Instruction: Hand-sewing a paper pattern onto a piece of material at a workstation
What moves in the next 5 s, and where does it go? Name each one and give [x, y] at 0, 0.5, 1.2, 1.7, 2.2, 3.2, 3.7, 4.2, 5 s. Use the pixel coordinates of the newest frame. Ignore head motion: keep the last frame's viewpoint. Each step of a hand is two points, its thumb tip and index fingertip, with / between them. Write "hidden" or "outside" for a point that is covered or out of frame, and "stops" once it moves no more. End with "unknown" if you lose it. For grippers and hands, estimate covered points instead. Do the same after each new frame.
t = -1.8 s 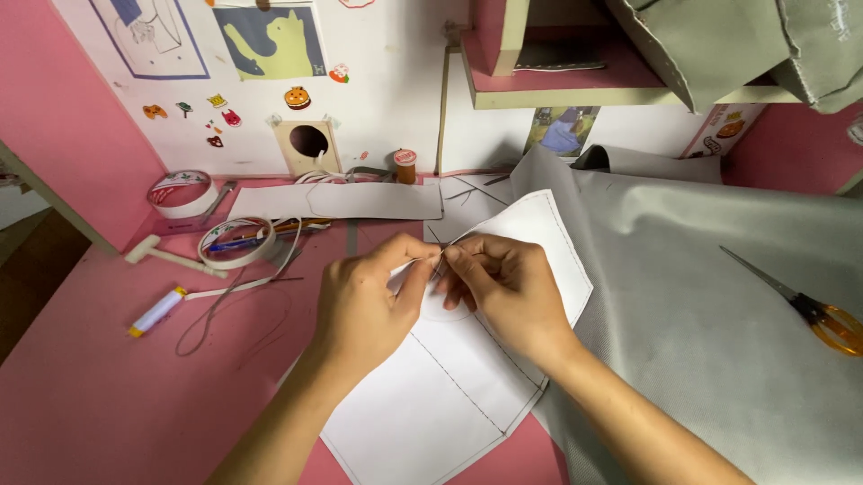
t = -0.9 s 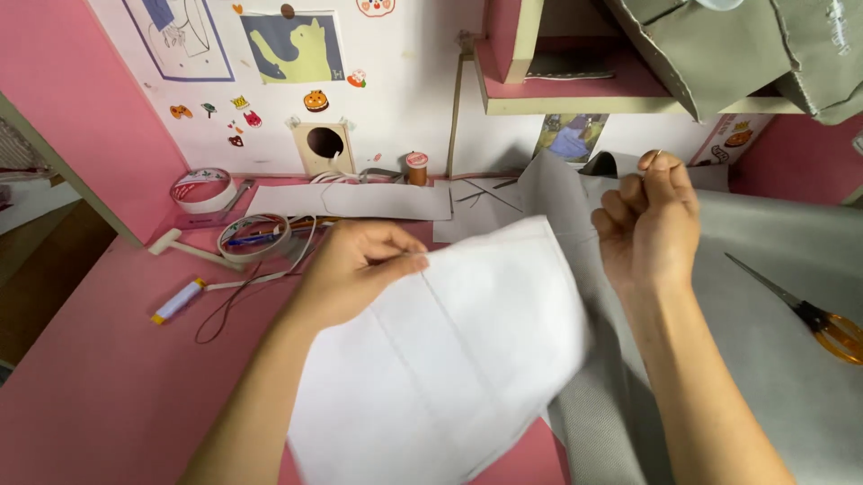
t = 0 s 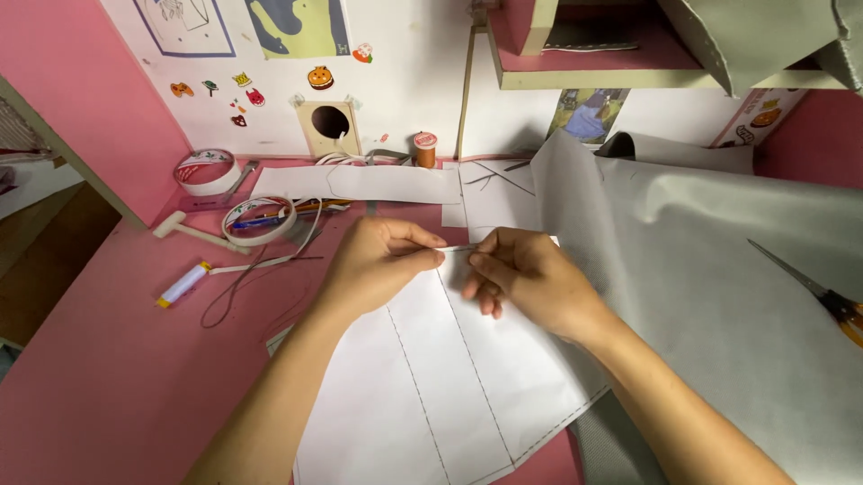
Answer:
white paper pattern stitched to gray fabric: [442, 364] [450, 366] [451, 365] [460, 364] [399, 219] [419, 231] stops
sewing needle with orange thread: [465, 252] [455, 257] [456, 254] [462, 258] [617, 164] [488, 248] [487, 247] [484, 249] [482, 254]
left hand: [438, 259]/[443, 248] [439, 260]/[444, 247] [439, 256]/[444, 243] [452, 262]/[464, 252] [420, 209]/[411, 219] [467, 250]/[476, 263] [469, 250]/[474, 267] [471, 246]/[476, 263] [475, 245]/[480, 253]
right hand: [477, 263]/[468, 272] [471, 272]/[466, 285] [476, 271]/[467, 280] [471, 260]/[467, 269] [632, 175]/[628, 156] [495, 236]/[481, 236] [493, 233]/[480, 233] [488, 237]/[478, 235] [479, 237]/[477, 250]

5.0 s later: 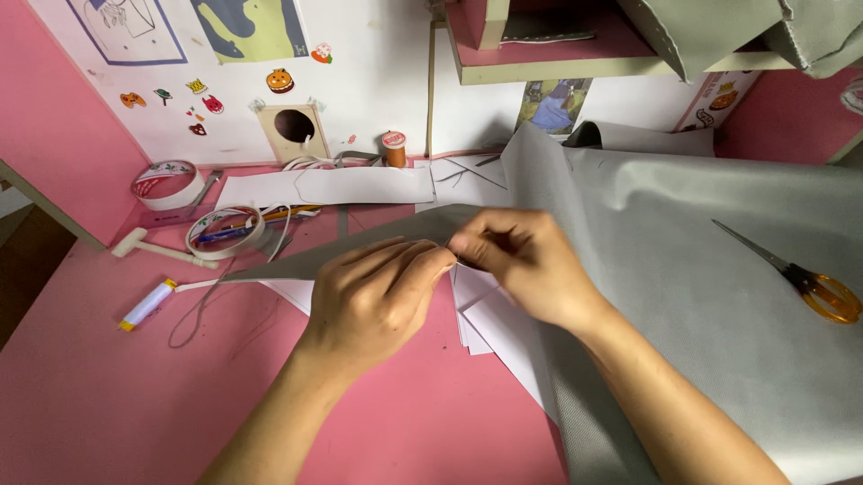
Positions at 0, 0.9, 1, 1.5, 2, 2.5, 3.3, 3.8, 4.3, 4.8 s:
white paper pattern stitched to gray fabric: [391, 234] [434, 358] [433, 358] [444, 373] [460, 366] [443, 337] [449, 334] [456, 340] stops
sewing needle with orange thread: [453, 256] [433, 263] [431, 264] [421, 268] [423, 270] [541, 163] [444, 243] [430, 249] [435, 249] [437, 250]
left hand: [442, 248]/[449, 256] [417, 251]/[420, 248] [414, 255]/[420, 247] [434, 261]/[434, 258] [423, 258]/[428, 249] [397, 248]/[400, 240] [412, 243]/[413, 228] [422, 259]/[418, 237] [423, 260]/[422, 243] [424, 260]/[435, 250]
right hand: [448, 239]/[447, 252] [462, 251]/[451, 240] [455, 259]/[447, 255] [432, 268]/[431, 275] [431, 269]/[432, 264] [533, 179]/[535, 176] [448, 247]/[445, 251] [441, 256]/[433, 259] [447, 255]/[439, 263] [444, 250]/[437, 267]

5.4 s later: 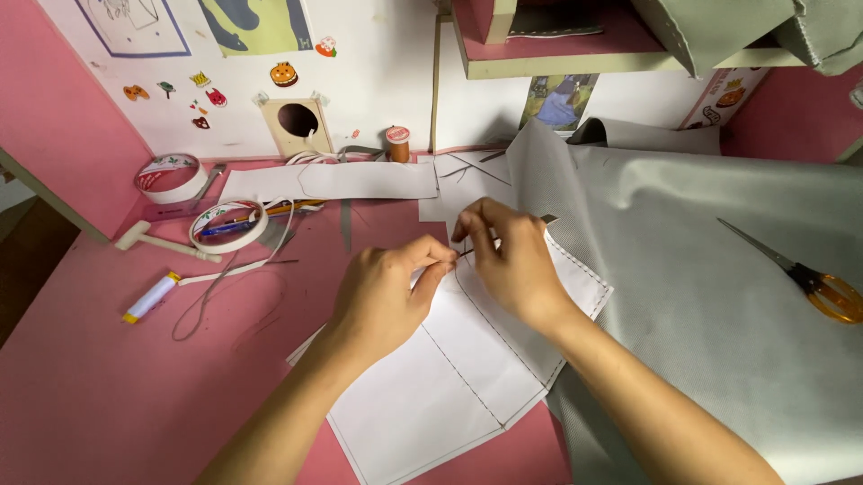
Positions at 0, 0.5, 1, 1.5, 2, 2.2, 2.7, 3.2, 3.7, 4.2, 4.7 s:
white paper pattern stitched to gray fabric: [465, 344] [468, 348] [464, 350] [467, 386] [450, 391] [448, 392] [456, 383] [456, 337] stops
sewing needle with orange thread: [460, 242] [449, 246] [576, 145] [527, 176] [485, 203] [473, 212] [491, 197] [428, 251] stops
left hand: [442, 266]/[452, 264] [435, 263]/[445, 260] [422, 259]/[430, 250] [446, 291]/[455, 280] [455, 277]/[462, 267] [453, 278]/[454, 262] [447, 291]/[447, 265] [416, 250]/[414, 238] [419, 251]/[417, 240] [424, 258]/[427, 248] [411, 252]/[421, 247]
right hand: [465, 214]/[458, 237] [454, 229]/[450, 245] [574, 152]/[573, 157] [621, 135]/[612, 139] [488, 209]/[492, 213] [477, 220]/[481, 223] [490, 200]/[494, 203] [444, 257]/[426, 259] [444, 260]/[432, 269] [448, 260]/[435, 269] [450, 257]/[437, 264]

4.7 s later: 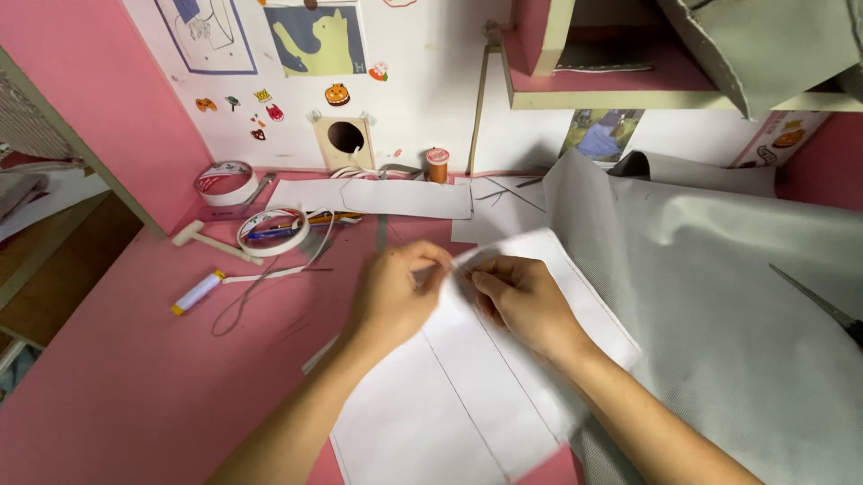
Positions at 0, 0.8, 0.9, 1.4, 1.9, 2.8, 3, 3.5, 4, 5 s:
white paper pattern stitched to gray fabric: [479, 364] [454, 253] [453, 251] [447, 251] [450, 252] [451, 290] [454, 287] [474, 350] [503, 384] [508, 379]
sewing needle with orange thread: [464, 273] [511, 245] [503, 263] [497, 266] [496, 269] [440, 235] [444, 229] [460, 255] [473, 275] [478, 263]
left hand: [442, 271]/[452, 267] [490, 279]/[498, 285] [487, 275]/[495, 281] [477, 267]/[489, 281] [477, 262]/[488, 274] [427, 232]/[434, 226] [428, 227]/[435, 219] [434, 261]/[444, 234] [461, 281]/[459, 256] [469, 282]/[453, 269]
right hand: [480, 279]/[466, 285] [517, 241]/[501, 239] [509, 253]/[500, 249] [502, 257]/[496, 256] [496, 261]/[491, 256] [613, 207]/[602, 185] [616, 204]/[608, 178] [563, 220]/[565, 193] [479, 274]/[481, 278] [485, 262]/[481, 259]

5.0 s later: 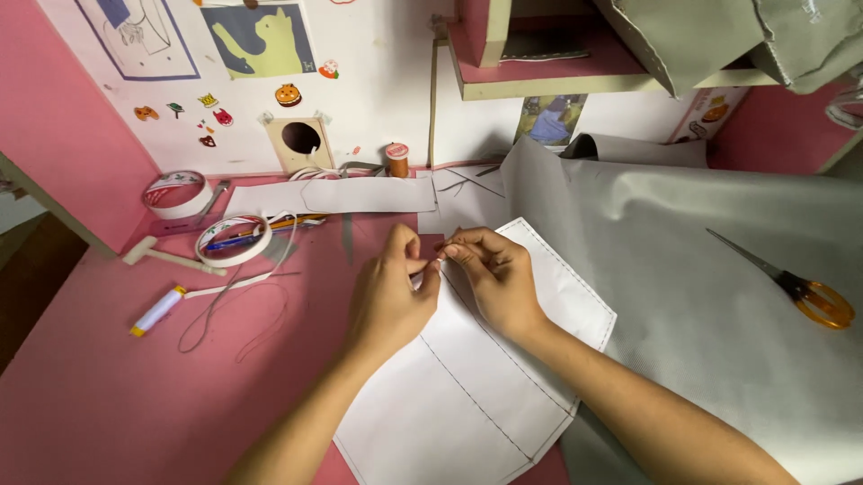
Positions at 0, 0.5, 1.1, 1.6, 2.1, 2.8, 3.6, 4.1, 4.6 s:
white paper pattern stitched to gray fabric: [479, 357] [458, 366] [459, 361] [466, 360] [466, 354] [473, 361] [479, 364] [477, 389] [469, 384]
sewing needle with orange thread: [441, 251] [513, 184] [540, 182] [438, 263] [439, 265] [443, 265] hidden hidden [623, 147]
left hand: [434, 269]/[418, 259] [413, 270]/[401, 253] [419, 267]/[413, 253] [423, 271]/[423, 259] [423, 272]/[423, 257] [434, 279]/[436, 263] [438, 271]/[451, 264] [450, 294]/[459, 288] [445, 285]/[451, 274]
right hand: [448, 248]/[444, 246] [513, 192]/[511, 196] [550, 195]/[543, 184] [446, 271]/[439, 279] [449, 271]/[441, 281] [451, 268]/[446, 275] [468, 221]/[474, 223] [536, 193]/[530, 200] [628, 146]/[613, 159]

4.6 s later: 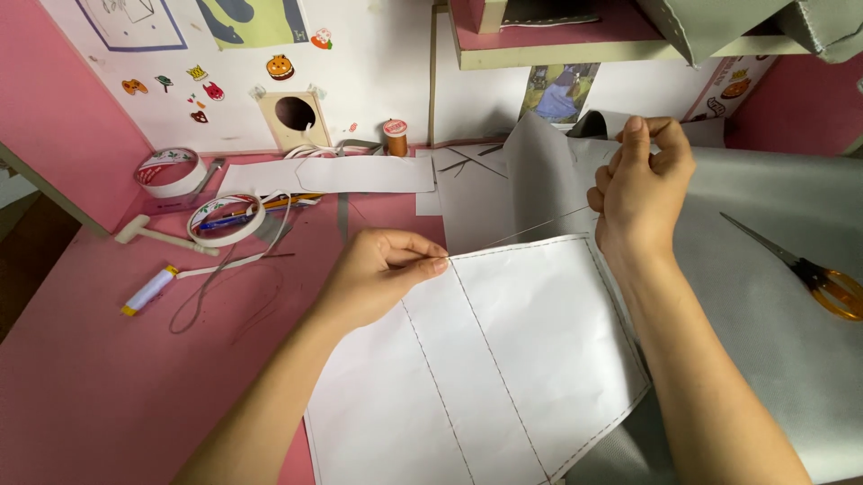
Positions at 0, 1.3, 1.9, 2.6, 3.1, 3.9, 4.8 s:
white paper pattern stitched to gray fabric: [462, 370] [466, 323] [465, 324] [466, 322] [466, 323] [476, 329] [436, 304]
sewing needle with orange thread: [634, 121] [436, 235] [433, 233] [432, 233] [433, 234] [440, 239] [435, 223]
left hand: [440, 267]/[446, 256] [421, 231]/[418, 221] [422, 231]/[420, 221] [420, 232]/[420, 220] [421, 232]/[423, 222] [427, 247]/[438, 237] [400, 217]/[414, 217]
right hand: [639, 120]/[623, 134] [456, 244]/[440, 251] [457, 247]/[439, 248] [454, 243]/[433, 246] [454, 245]/[436, 246] [452, 240]/[439, 249] [451, 229]/[440, 239]

